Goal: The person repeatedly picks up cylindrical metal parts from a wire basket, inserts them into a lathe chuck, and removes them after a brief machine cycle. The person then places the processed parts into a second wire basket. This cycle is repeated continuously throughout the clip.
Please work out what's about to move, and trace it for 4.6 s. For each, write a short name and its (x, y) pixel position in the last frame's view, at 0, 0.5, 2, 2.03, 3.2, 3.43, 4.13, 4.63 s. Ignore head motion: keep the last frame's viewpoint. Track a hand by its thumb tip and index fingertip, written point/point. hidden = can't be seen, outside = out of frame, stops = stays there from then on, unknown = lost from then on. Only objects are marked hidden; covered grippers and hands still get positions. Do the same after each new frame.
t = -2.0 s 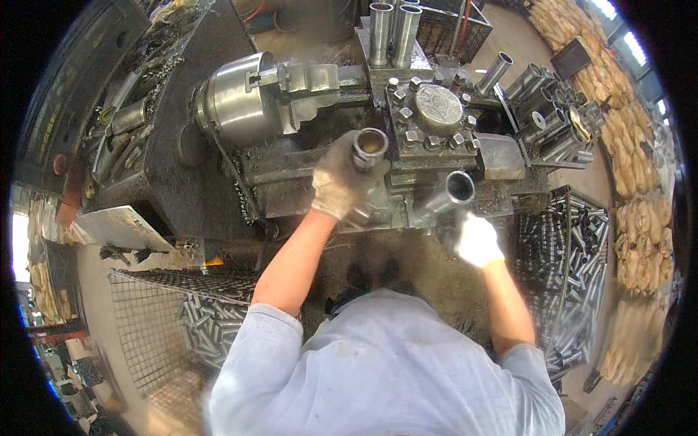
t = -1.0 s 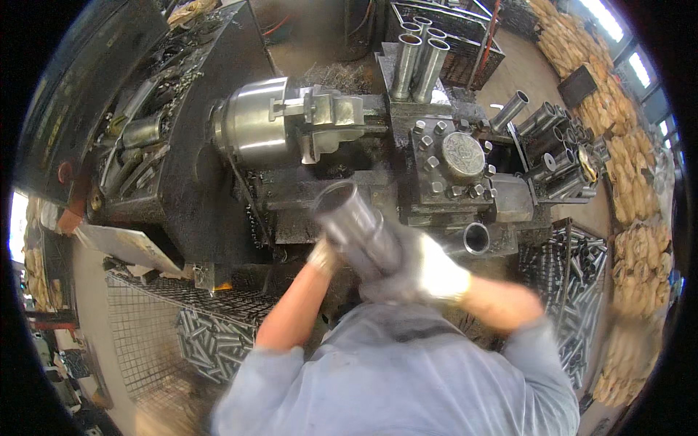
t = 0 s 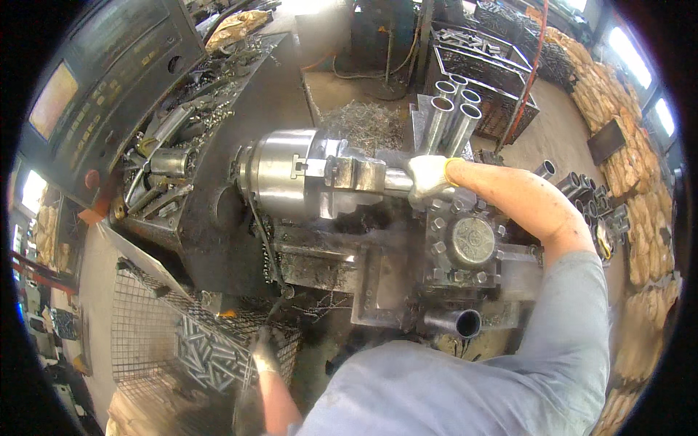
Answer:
steel tube: (453, 323) (453, 323) (453, 318) (452, 318) outside outside outside outside
left hand: (263, 326)/(266, 327) (208, 318)/(220, 323) (336, 370)/(331, 364) (337, 379)/(332, 374) outside outside outside outside
right hand: (415, 206)/(414, 186) (401, 196)/(395, 177) (462, 326)/(471, 299) (457, 325)/(466, 296) outside outside outside outside

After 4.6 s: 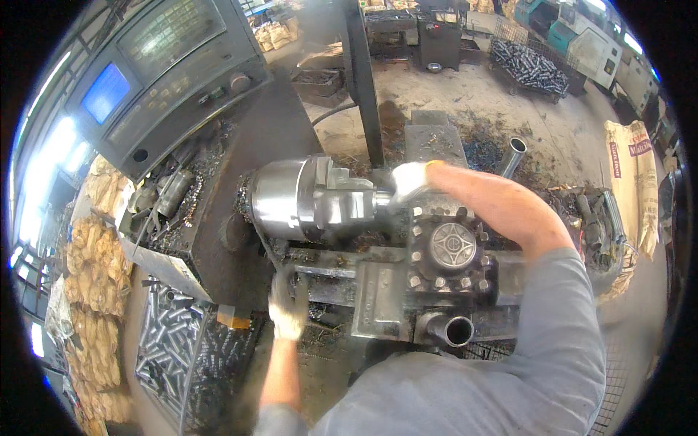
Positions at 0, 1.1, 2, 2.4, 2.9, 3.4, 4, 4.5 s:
steel tube: (449, 330) (449, 330) (449, 330) (449, 330) (333, 338) (343, 277) (392, 190) (384, 192)
steel tube: (383, 199) (391, 194) (382, 310) (537, 400) hidden hidden hidden hidden
metal half sleeve: hidden hidden (370, 321) (333, 324) (350, 329) (342, 282) hidden hidden
metal half sleeve: hidden hidden (397, 327) (397, 327) (367, 293) (351, 282) hidden hidden
left hand: (302, 284)/(291, 269) (310, 209)/(289, 175) (366, 296)/(381, 293) (324, 293)/(345, 296) (330, 303)/(350, 309) (310, 269)/(339, 257) (310, 309)/(311, 304) (224, 339)/(236, 335)
right hand: (398, 210)/(404, 195) (420, 210)/(421, 194) (383, 349)/(396, 341) (527, 401)/(547, 387) (374, 330)/(383, 299) (338, 306)/(361, 278) (418, 201)/(411, 178) (393, 209)/(399, 197)

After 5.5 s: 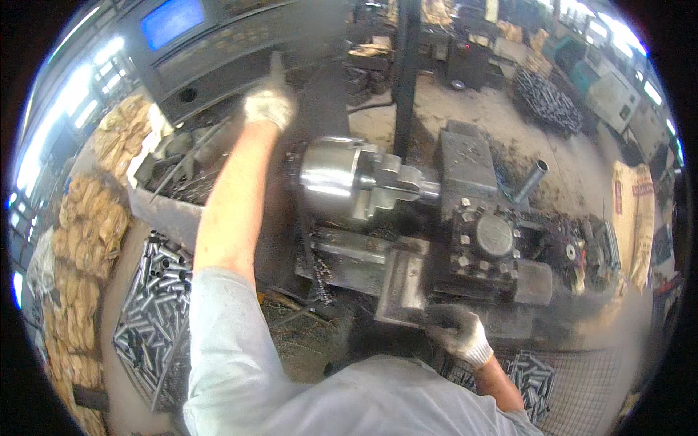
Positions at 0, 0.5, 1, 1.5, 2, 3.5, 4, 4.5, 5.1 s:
steel tube: hidden hidden hidden hidden hidden (147, 383) outside hidden hidden
left hand: (287, 94)/(272, 58) (309, 370)/(302, 364) outside outside (212, 419)/(214, 419) (167, 418)/(176, 411) outside outside unknown
right hand: (428, 331)/(430, 312) (366, 359)/(361, 347) (287, 423)/(286, 416) (264, 424)/(265, 419) (179, 343)/(181, 340) (159, 382)/(163, 379) outside outside unknown

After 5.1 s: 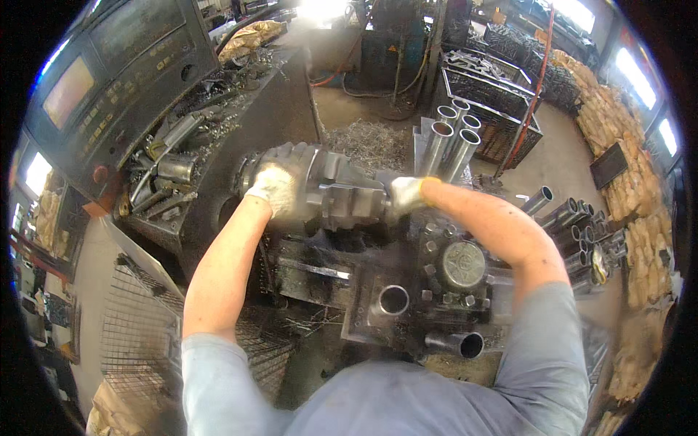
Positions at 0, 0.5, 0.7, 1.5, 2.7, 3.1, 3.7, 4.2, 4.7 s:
steel tube: (382, 204) (401, 201) (422, 180) (368, 344) (313, 333) (338, 312) (404, 199) (399, 202) (397, 199)
metal half sleeve: hidden hidden hidden (339, 340) (301, 335) (328, 319) hidden hidden hidden
metal half sleeve: hidden hidden hidden (371, 314) (364, 309) (349, 312) hidden hidden hidden
left hand: (312, 198)/(312, 147) (307, 185)/(299, 145) (319, 184)/(306, 144) (330, 312)/(353, 312) (274, 303)/(311, 304) (287, 290)/(324, 274) (307, 310)/(302, 299) (206, 326)/(220, 330) (207, 315)/(209, 315)
right hand: (397, 218)/(395, 199) (422, 218)/(429, 205) (467, 197)/(469, 176) (372, 379)/(372, 354) (362, 324)/(368, 310) (324, 349)/(341, 317) (426, 218)/(421, 194) (410, 222)/(422, 211) (476, 212)/(479, 180)

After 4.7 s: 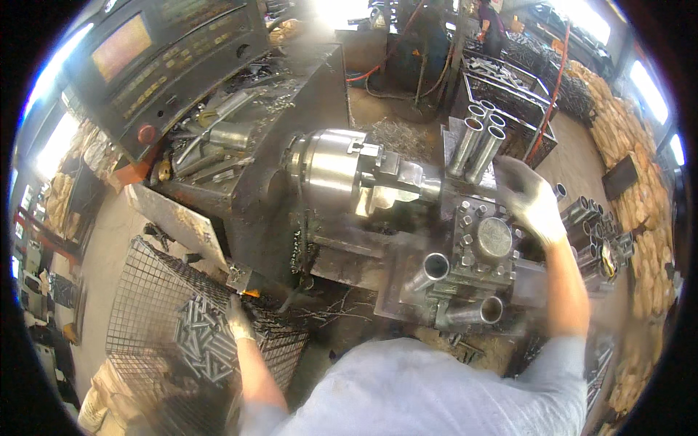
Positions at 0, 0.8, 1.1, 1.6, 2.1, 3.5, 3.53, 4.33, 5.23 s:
steel tube: (474, 313) (474, 313) (474, 316) outside outside outside stops
left hand: (231, 294)/(232, 294) (267, 239)/(257, 223) (357, 385)/(350, 380) outside outside unknown
right hand: (502, 194)/(503, 168) (520, 340)/(526, 326) (479, 322)/(490, 294) outside/(308, 422) outside outside outside unknown

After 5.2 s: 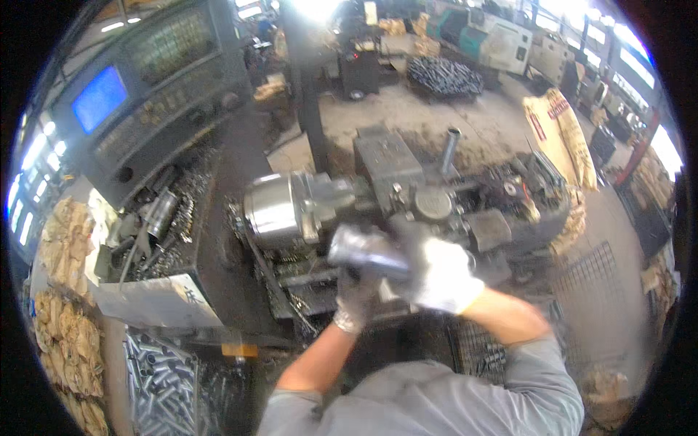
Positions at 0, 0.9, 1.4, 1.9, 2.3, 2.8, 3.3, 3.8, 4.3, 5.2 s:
steel tube: (454, 272) (454, 272) (390, 330) (355, 311) (356, 254) (364, 195) (356, 192) (362, 192) (362, 192) hidden
metal half sleeve: hidden (351, 347) (370, 334) (349, 317) (382, 272) hidden hidden hidden hidden hidden
metal half sleeve: hidden hidden hidden (375, 289) (380, 250) hidden hidden hidden hidden hidden
left hand: (353, 249)/(361, 233) (327, 327)/(350, 324) (356, 305)/(379, 303) (323, 286)/(348, 281) (324, 265)/(320, 258) (303, 364)/(305, 364) (230, 369)/(243, 372) (234, 366)/(226, 367) (214, 148)/(193, 118) outside
right hand: (400, 282)/(402, 222) (545, 323)/(550, 315) (397, 322)/(383, 300) (384, 295)/(388, 280) (385, 279)/(362, 222) (382, 211)/(371, 193) (369, 208)/(370, 201) (400, 206)/(390, 187) (405, 328)/(393, 311) outside

